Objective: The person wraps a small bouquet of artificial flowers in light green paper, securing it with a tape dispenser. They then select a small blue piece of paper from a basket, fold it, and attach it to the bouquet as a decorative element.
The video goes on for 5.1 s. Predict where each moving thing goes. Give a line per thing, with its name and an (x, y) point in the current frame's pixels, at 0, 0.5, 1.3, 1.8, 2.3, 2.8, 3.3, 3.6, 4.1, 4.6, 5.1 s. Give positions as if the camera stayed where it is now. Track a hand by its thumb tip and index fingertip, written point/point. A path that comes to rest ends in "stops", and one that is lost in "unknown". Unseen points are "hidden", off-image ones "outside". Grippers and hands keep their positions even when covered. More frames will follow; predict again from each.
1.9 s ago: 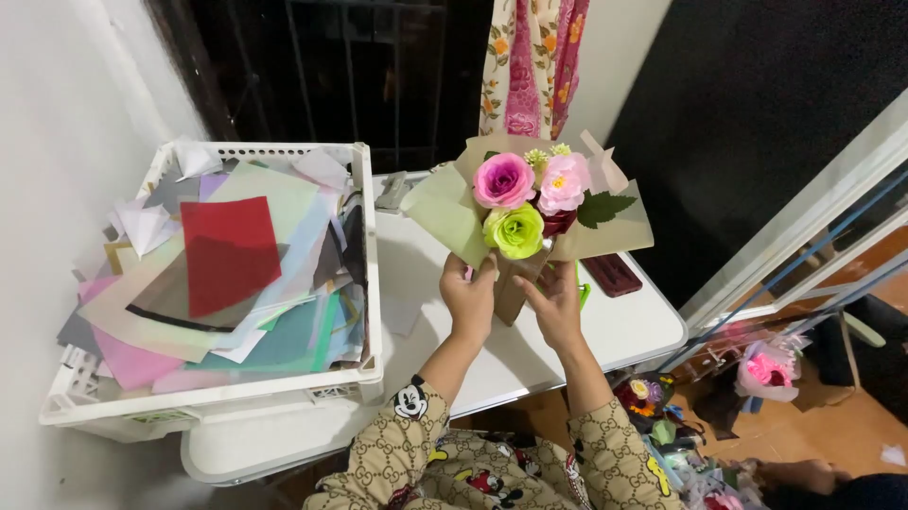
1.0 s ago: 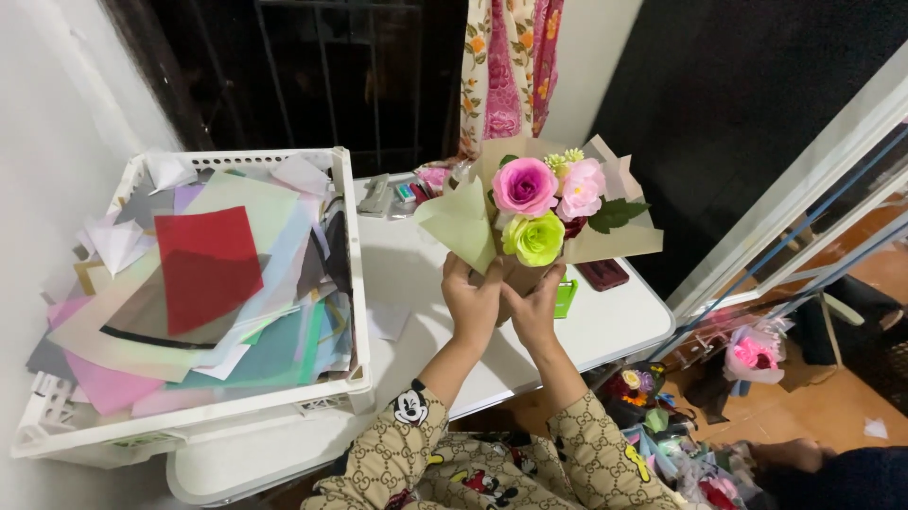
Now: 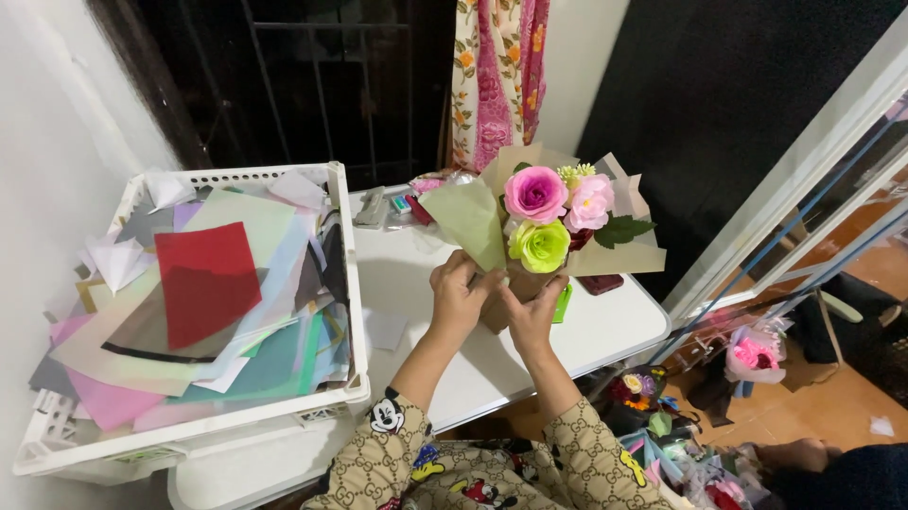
artificial flower bouquet with cardboard base: (546, 227) (552, 224) (559, 226) (558, 232) (557, 246) (560, 255) (568, 263) (570, 267) (575, 270) (579, 273) (555, 293)
folded light green paper cone: (470, 221) (481, 219) (494, 225) (507, 216) (507, 224) (509, 233) (520, 240) (520, 244) (531, 248) (530, 253) (560, 274)
left hand: (504, 273)/(494, 260) (508, 261)/(504, 262) (518, 262)/(504, 277) (523, 275)/(506, 259) (500, 277)/(502, 264) (503, 288)/(503, 268) (518, 311)/(503, 273) (523, 313)/(505, 275) (530, 311)/(514, 276) (532, 311)/(515, 277) (524, 316)/(519, 286)
right hand: (500, 288)/(545, 271) (511, 281)/(550, 265) (514, 269)/(558, 252) (514, 273)/(548, 258) (513, 285)/(545, 269) (512, 294)/(550, 272) (516, 299)/(549, 288) (520, 302)/(551, 293) (528, 300)/(551, 292) (535, 305)/(558, 300) (540, 341)/(548, 315)

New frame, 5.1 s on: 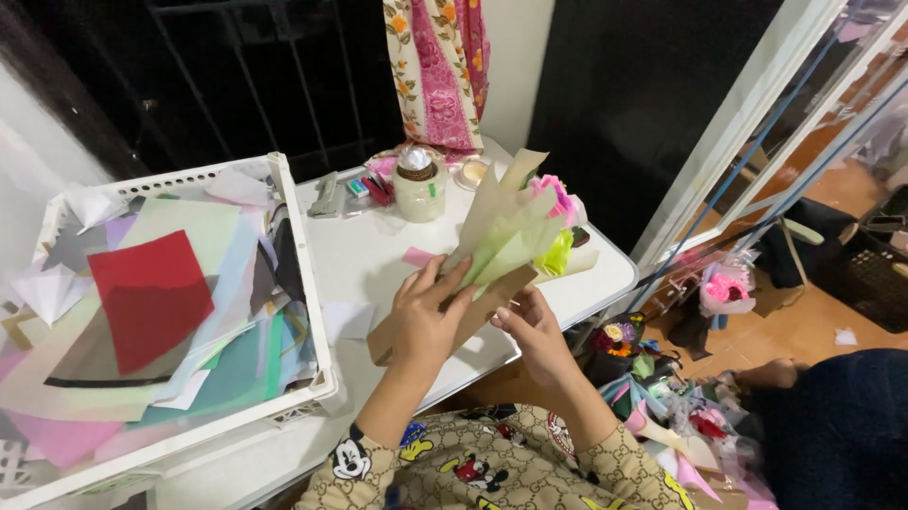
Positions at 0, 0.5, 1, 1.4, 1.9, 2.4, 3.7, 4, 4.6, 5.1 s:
artificial flower bouquet with cardboard base: (508, 261) (542, 281) (556, 286) (550, 276) (536, 309) (540, 305) (542, 302) stops
folded light green paper cone: (508, 241) (530, 245) (542, 249) (527, 242) (549, 263) (581, 222) (566, 226) (560, 240) stops
strip of clear tape: hidden hidden hidden hidden hidden hidden (532, 264) (555, 312) (553, 316) (552, 319)
left hand: (478, 288)/(468, 259) (513, 295)/(502, 261) (527, 296)/(516, 261) (521, 293)/(508, 257) (517, 309)/(512, 292) (530, 290)/(528, 276) stops
right hand: (499, 310)/(507, 283) (511, 290)/(528, 272) (528, 296)/(542, 279) (514, 298)/(528, 278) (574, 437)/(554, 427) (528, 238)/(530, 240) (539, 260)/(542, 262) (581, 341)/(578, 344) (559, 352)/(559, 356) (565, 371)/(565, 376)

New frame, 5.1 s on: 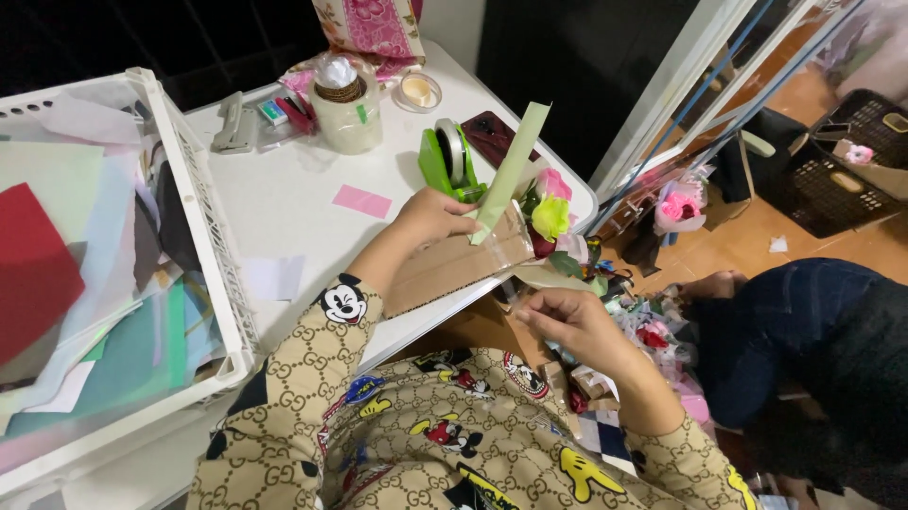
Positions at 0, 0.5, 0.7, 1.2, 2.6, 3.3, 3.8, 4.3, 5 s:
artificial flower bouquet with cardboard base: (501, 241) (503, 242) (506, 235) (506, 231) (503, 235) (502, 236) (508, 234) (513, 240) (522, 254)
folded light green paper cone: (514, 167) (504, 169) (499, 160) (497, 159) (505, 162) (508, 166) (514, 169) (528, 171) (542, 186)
left hand: (483, 229)/(476, 210) (480, 230)/(471, 211) (479, 223)/(467, 206) (479, 223)/(465, 208) (482, 229)/(473, 208) (480, 226)/(475, 213) (462, 222)/(466, 216) (472, 216)/(466, 182) (484, 220)/(491, 216)
right hand: (519, 322)/(519, 327) (515, 313)/(518, 321) (511, 294)/(510, 298) (504, 277)/(507, 275) (477, 223)/(484, 233) (478, 224)/(485, 231) (484, 232)/(491, 241) (488, 236)/(495, 240) (503, 250)/(506, 251)

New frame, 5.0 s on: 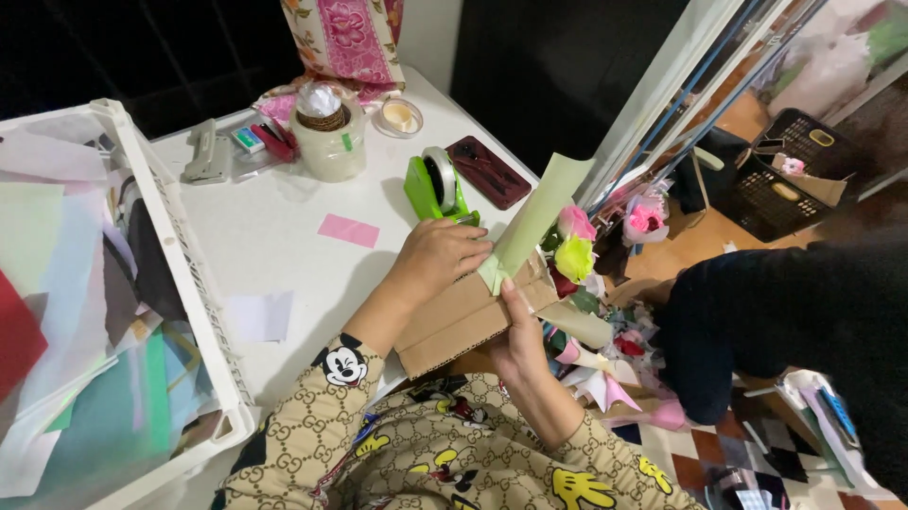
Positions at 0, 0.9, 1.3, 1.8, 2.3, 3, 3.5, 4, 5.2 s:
artificial flower bouquet with cardboard base: (522, 283) (534, 294) (538, 294) (537, 294) (539, 295) (541, 291) (492, 283) (482, 228) (466, 222)
folded light green paper cone: (539, 215) (547, 229) (552, 232) (554, 236) (550, 237) (617, 234) (536, 270) (381, 258) (334, 268)
left hand: (485, 252)/(491, 247) (499, 270)/(500, 268) (492, 270)/(496, 258) (462, 230)/(470, 229) (469, 224)/(470, 231) (482, 269)/(476, 282) (461, 310)/(453, 329) (411, 312)/(398, 275) (418, 291)/(415, 300)
right hand: (504, 282)/(504, 281) (519, 296)/(516, 301) (520, 295)/(516, 301) (522, 299)/(517, 304) (523, 297)/(516, 302) (545, 300)/(528, 302) (496, 318)/(484, 292) (454, 297)/(460, 248) (442, 286)/(439, 252)

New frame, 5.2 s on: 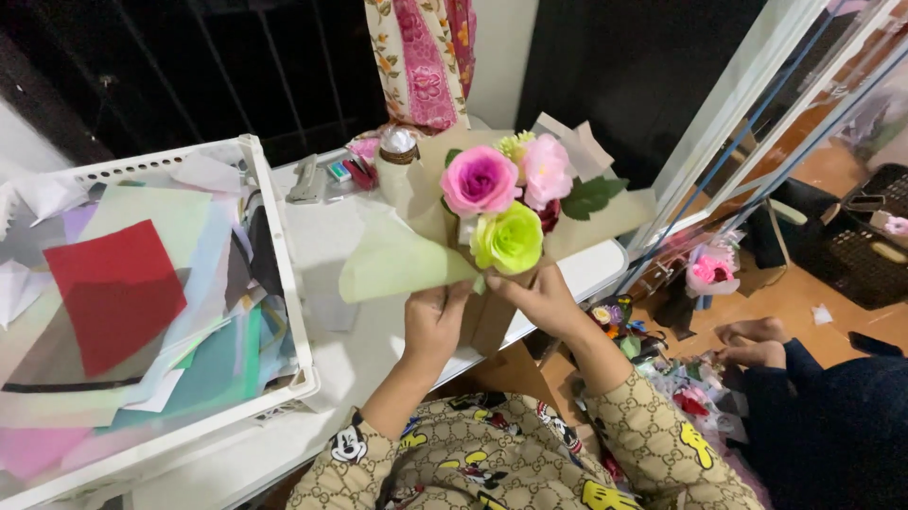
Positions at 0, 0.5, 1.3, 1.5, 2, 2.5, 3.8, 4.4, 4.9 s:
artificial flower bouquet with cardboard base: (511, 227) (461, 179) (438, 155) stops
folded light green paper cone: (400, 262) (377, 223) (369, 202) (363, 196) (353, 177) (363, 180) (351, 180) stops
light green paper sheet: (159, 217) (159, 217) (159, 217) (159, 217) (159, 217) (159, 217) (184, 212) outside (327, 383)
left hand: (466, 282)/(464, 293) (430, 222)/(431, 238) (426, 189)/(415, 206) (423, 189)/(412, 206) (421, 202)/(388, 183) (422, 213)/(396, 190) (109, 196)/(104, 213) outside (415, 452)/(443, 433)
right hand: (488, 284)/(488, 256) (458, 227)/(473, 218) (438, 197)/(461, 190) (445, 194)/(454, 192) (445, 199)/(454, 181) (446, 213)/(456, 180) (461, 286)/(480, 247) (401, 311)/(370, 304) (408, 385)/(366, 337)

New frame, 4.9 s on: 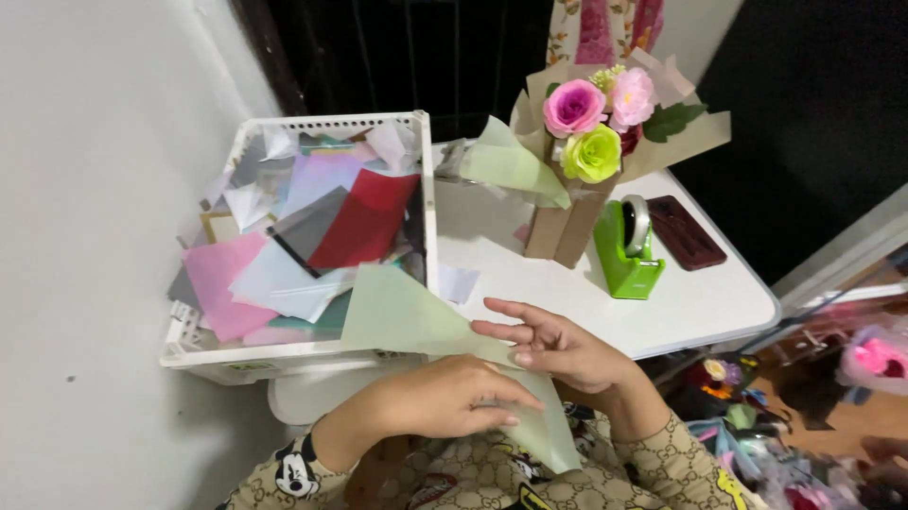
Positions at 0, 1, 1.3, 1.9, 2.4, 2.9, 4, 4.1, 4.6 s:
light green paper sheet: (440, 337) (533, 292) (535, 308) (572, 387) (597, 362) (700, 292) (664, 269) (665, 271) (666, 253)
left hand: (513, 419)/(541, 413) (505, 284)/(508, 276) (506, 298)/(503, 285) (543, 329)/(546, 335) (564, 328)/(619, 328) (630, 323)/(621, 298) (627, 319)/(616, 306) (629, 319)/(618, 303) (635, 313)/(627, 297)
right hand: (517, 359)/(487, 306) (601, 366)/(675, 324) (595, 386)/(581, 382) (634, 371)/(612, 384) (625, 343)/(617, 331) (627, 334)/(650, 320) (632, 333)/(684, 317) (637, 333)/(691, 316) (618, 328)/(653, 306)

